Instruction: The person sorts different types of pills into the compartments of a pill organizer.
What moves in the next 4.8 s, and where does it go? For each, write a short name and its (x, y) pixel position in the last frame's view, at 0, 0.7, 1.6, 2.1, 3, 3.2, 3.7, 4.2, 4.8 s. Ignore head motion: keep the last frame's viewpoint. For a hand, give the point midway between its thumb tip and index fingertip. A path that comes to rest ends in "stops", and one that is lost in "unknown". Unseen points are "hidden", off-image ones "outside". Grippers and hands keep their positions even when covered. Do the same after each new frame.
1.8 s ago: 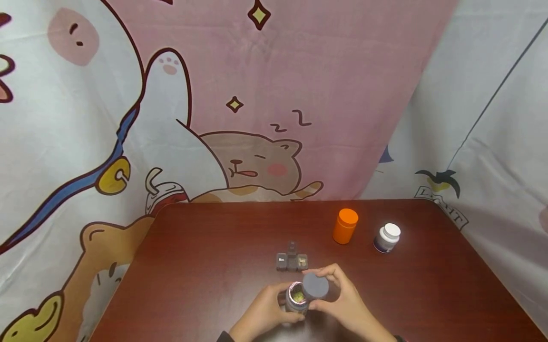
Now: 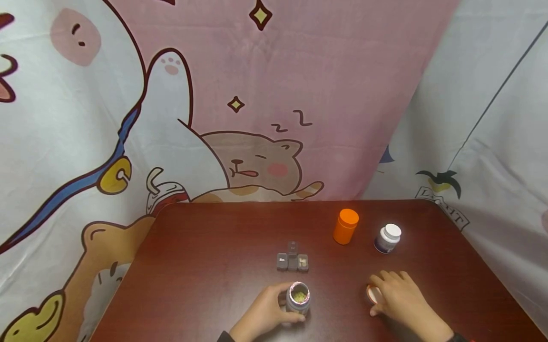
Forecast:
gray pill bottle: (298, 300) (298, 300) (298, 301) (299, 299) (309, 255) (309, 253) (306, 254) stops
left hand: (302, 307) (302, 305) (278, 265) (284, 265) stops
right hand: (372, 302) (319, 304) (298, 306) (297, 302) (305, 259) stops

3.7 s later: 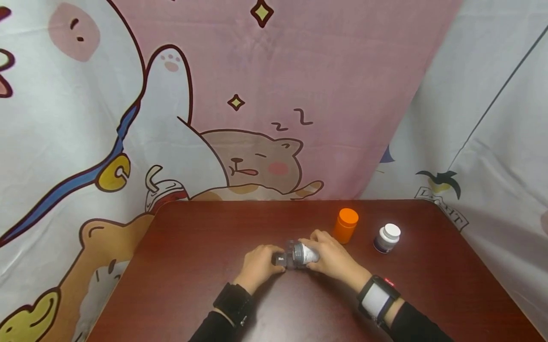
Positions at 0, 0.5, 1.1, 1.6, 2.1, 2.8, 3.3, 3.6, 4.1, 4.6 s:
gray pill bottle: (306, 254) (304, 254) (303, 254) (302, 254) (300, 254) (299, 254) (297, 254) (297, 254) (302, 254) (312, 263)
right hand: (302, 256) (303, 257) (301, 256) (302, 255) (300, 254) (300, 254) (298, 253) (299, 254) (302, 256) (311, 267)

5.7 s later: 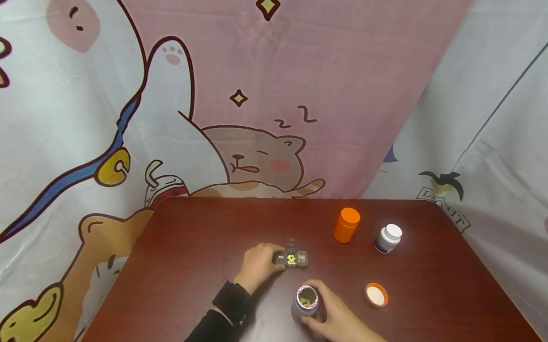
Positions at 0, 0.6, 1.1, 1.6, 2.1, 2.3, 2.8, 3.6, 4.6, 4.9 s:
gray bottle cap with orange and white inside: (376, 294) (376, 294) (376, 294) (373, 294) (376, 295) (376, 295) (365, 285) (332, 275) (307, 295) (308, 295)
left hand: (283, 262) (283, 261) (271, 271) (298, 307) (310, 308) stops
right hand: (302, 307) (302, 306) (325, 299) (360, 288) (369, 297) (368, 297) (356, 285) (334, 280) (309, 300) (310, 301)

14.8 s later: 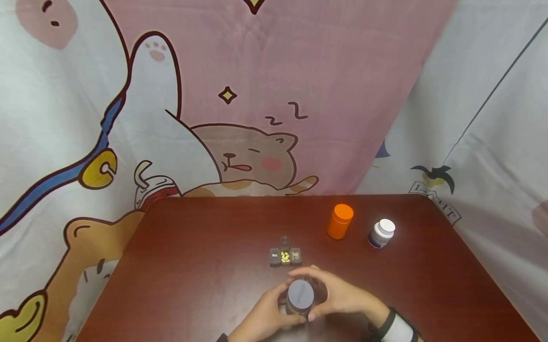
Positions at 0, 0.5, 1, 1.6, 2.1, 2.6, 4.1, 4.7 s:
gray pill bottle: (299, 306) (298, 305) (298, 305) (298, 305) (299, 305) (298, 305) (375, 264) (398, 253)
gray bottle cap with orange and white inside: (301, 294) (300, 293) (300, 294) (300, 294) (300, 294) (300, 294) (383, 253) (409, 243)
left hand: (302, 304) (302, 309) (302, 303) (305, 305) (305, 305) (304, 306) (292, 299) (291, 299)
right hand: (298, 299) (297, 303) (295, 302) (293, 300) (293, 300) (295, 300) (382, 255) (412, 244)

